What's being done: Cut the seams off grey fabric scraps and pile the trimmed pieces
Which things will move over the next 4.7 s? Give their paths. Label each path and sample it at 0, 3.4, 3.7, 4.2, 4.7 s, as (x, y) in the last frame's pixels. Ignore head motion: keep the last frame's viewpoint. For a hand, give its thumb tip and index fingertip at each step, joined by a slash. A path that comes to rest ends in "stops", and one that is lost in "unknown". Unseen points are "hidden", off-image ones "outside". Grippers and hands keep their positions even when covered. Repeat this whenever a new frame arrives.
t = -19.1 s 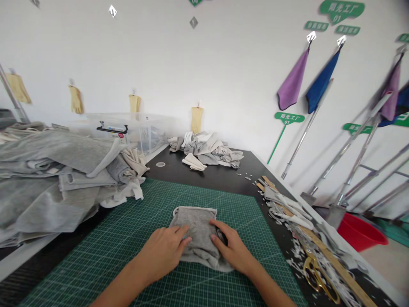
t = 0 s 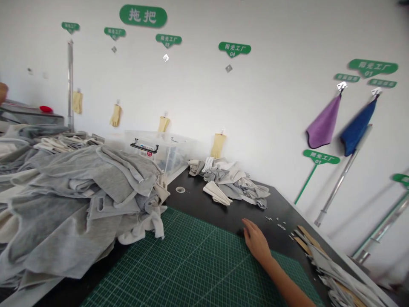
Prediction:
off-white fabric scrap: (217, 194) outside outside outside outside
small blue-handled cutting tool: hidden outside (209, 295) (221, 294) (219, 302)
right hand: (246, 228)/(242, 220) outside outside outside unknown

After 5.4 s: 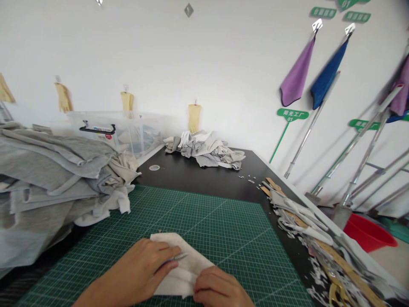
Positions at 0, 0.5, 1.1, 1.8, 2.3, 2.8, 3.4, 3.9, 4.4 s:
small blue-handled cutting tool: (174, 259) (176, 257) (179, 258) (185, 266) (186, 268) (189, 267) (187, 265) (185, 262) (184, 263)
left hand: (173, 264)/(184, 253) (174, 263)/(185, 252) (177, 264)/(187, 255) (182, 272)/(192, 263) (184, 272)/(194, 257) (185, 274)/(195, 262) (184, 273)/(194, 258) (181, 269)/(190, 256) (181, 270)/(190, 258)
right hand: (199, 305)/(192, 302) (198, 306)/(191, 303) (202, 303)/(192, 304) outside outside outside outside outside (219, 285)/(205, 282)

